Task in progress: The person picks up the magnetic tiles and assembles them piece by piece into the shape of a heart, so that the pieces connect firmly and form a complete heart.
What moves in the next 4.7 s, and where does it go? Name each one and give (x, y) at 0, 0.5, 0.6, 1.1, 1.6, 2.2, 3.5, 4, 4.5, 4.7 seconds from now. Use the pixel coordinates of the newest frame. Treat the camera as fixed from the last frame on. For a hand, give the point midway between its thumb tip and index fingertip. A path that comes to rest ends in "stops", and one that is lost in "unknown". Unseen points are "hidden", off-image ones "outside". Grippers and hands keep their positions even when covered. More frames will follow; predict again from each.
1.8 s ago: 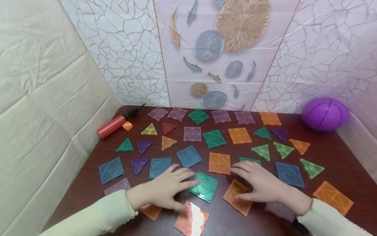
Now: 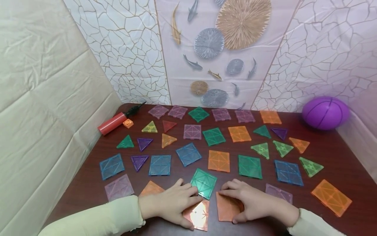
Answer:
orange square magnetic tile: (196, 214) (196, 214) (197, 214) (197, 214) (197, 213) (196, 212) (195, 210) (195, 206) (196, 205) (197, 203)
orange square magnetic tile: (230, 206) (225, 214) (224, 215) (218, 209) stops
green square magnetic tile: (203, 184) (203, 184) (203, 184) (203, 184) (203, 182) (200, 183) (196, 178) stops
orange square magnetic tile: (219, 161) (219, 161) (219, 161) (219, 161) (219, 161) (219, 161) (218, 161) (219, 165) (219, 173) (219, 177)
left hand: (204, 212) (205, 212) (205, 212) (205, 212) (202, 213) (200, 215) (199, 211) (199, 207) (200, 206) (201, 204)
right hand: (225, 205) (221, 211) (220, 212) (217, 198) (214, 182) (211, 181) (220, 156) (220, 161) (220, 169) (219, 174)

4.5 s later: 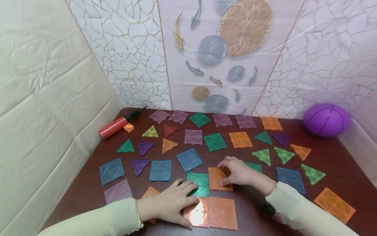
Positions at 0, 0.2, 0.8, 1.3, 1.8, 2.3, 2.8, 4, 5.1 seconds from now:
green square magnetic tile: (254, 168) (254, 168) (254, 168) (254, 168) (252, 172) (243, 164) (229, 159) (221, 166) (222, 166)
right hand: (221, 175) (220, 179) (221, 179) (241, 166) (248, 168) (241, 157) (231, 153) (221, 165) (221, 166)

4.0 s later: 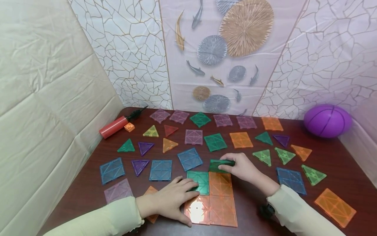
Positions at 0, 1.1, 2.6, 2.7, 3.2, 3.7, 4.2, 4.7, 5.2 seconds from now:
blue square magnetic tile: (190, 159) (191, 159) (195, 163) (195, 163) (197, 164) (198, 166) stops
right hand: (221, 165) (222, 166) (221, 168) (221, 168) (221, 168) (221, 168) (222, 169) (250, 166) (267, 186)

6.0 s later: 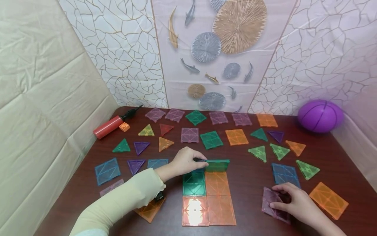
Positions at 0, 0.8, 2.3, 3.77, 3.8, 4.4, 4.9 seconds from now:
orange square magnetic tile: (195, 210) (195, 210) (195, 210) (195, 210) (195, 210) (198, 194) (198, 193)
orange square magnetic tile: (221, 210) (221, 210) (221, 210) (221, 210) (221, 210) (222, 195) (222, 193)
green square magnetic tile: (194, 184) (194, 184) (194, 184) (194, 184) (194, 183) (197, 171) (197, 169)
orange square magnetic tile: (217, 184) (217, 184) (217, 184) (217, 184) (217, 183) (219, 171) (219, 169)
green square magnetic tile: (217, 165) (217, 165) (217, 165) (217, 165) (217, 166) (219, 154) (220, 153)
blue square magnetic tile: (199, 163) (199, 163) (199, 162) (194, 166) (194, 165) (197, 154) (198, 152)
purple square magnetic tile: (276, 205) (270, 205) (239, 178) (233, 177) (234, 176) (234, 163) (233, 163)
left hand: (212, 163) (212, 163) (212, 163) (196, 165) (196, 165) (199, 153) (199, 152)
right hand: (273, 196) (267, 194) (245, 169) (233, 174) (233, 174) (235, 161) (251, 162)

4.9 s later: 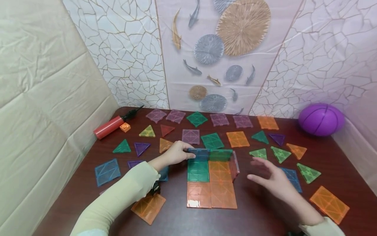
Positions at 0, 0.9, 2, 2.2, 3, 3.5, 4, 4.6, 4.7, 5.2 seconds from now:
blue square magnetic tile: (291, 178) (286, 178) (266, 185) (260, 187) (246, 190) (240, 190) (243, 193) stops
right hand: (252, 165) (282, 177) (265, 175) (260, 177) (248, 180) (240, 179) (268, 176) (321, 187) (325, 189) (322, 197)

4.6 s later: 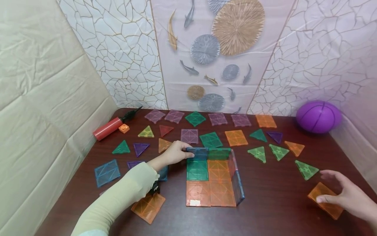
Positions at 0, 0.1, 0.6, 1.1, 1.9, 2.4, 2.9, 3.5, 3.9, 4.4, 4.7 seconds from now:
orange square magnetic tile: (326, 200) (326, 200) (322, 200) (300, 192) (231, 188) (224, 201) stops
left hand: (199, 153) (199, 153) (199, 153) (199, 153) (199, 153) (199, 153) (199, 153) (178, 153) (163, 191) (160, 204) (163, 201)
right hand: (319, 184) (323, 186) (320, 194) (300, 184) (231, 185) (224, 199) (224, 201) (224, 201) (225, 198) (232, 201) (232, 201)

